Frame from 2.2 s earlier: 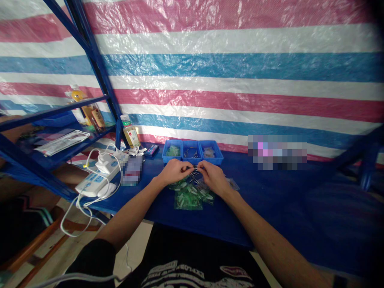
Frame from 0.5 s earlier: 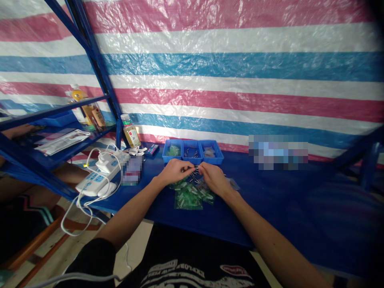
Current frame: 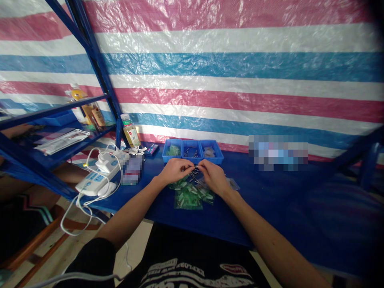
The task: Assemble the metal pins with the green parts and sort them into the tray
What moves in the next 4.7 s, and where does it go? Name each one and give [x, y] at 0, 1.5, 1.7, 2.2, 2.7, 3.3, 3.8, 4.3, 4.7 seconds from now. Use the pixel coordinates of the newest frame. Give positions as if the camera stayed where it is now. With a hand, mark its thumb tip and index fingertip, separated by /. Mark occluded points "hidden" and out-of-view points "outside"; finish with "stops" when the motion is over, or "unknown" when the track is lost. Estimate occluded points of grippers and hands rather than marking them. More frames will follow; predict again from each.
right hand: [201, 167]/[198, 170] [195, 178]/[197, 177] [193, 180]/[197, 179] [197, 177]/[197, 178] [198, 169]/[198, 170] stops

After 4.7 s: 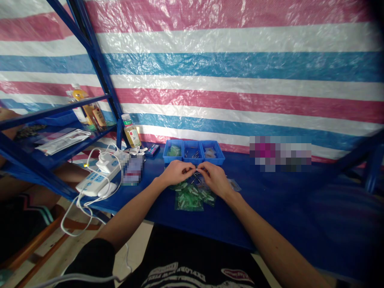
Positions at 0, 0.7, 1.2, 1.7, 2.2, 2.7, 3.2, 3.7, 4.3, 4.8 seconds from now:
right hand: [199, 170]/[197, 172] [200, 170]/[198, 171] [200, 169]/[199, 172] [201, 170]/[199, 169] [203, 167]/[201, 171] [202, 170]/[199, 169] [202, 169]/[200, 167] [203, 168]/[200, 167] [203, 167]/[201, 168] [205, 165]/[202, 168]

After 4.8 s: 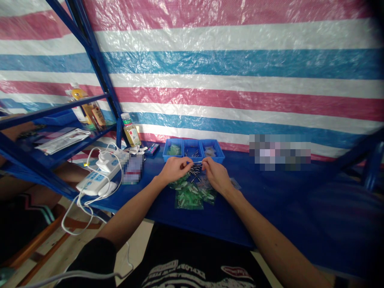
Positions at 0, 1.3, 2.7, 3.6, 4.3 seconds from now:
right hand: [205, 164]/[202, 167] [199, 174]/[200, 177] [198, 175]/[199, 177] [199, 174]/[199, 175] [202, 167]/[200, 170]

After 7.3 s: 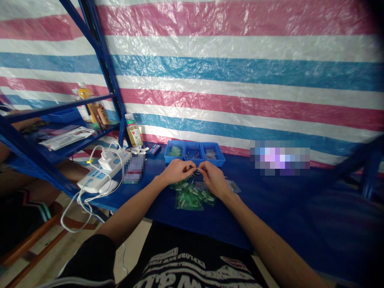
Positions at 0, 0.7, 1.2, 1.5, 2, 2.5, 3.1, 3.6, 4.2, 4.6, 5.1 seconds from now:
thin metal pin: [197, 168] [197, 167] [198, 168] [198, 167] [199, 167] [196, 157] hidden hidden hidden hidden hidden
left hand: [195, 170]/[195, 170] [195, 170]/[195, 170] [194, 169]/[195, 169] [194, 169]/[195, 169] [194, 169]/[195, 169] [192, 161]/[194, 158] [194, 171]/[196, 170] [196, 174]/[196, 173] [196, 171]/[197, 171] stops

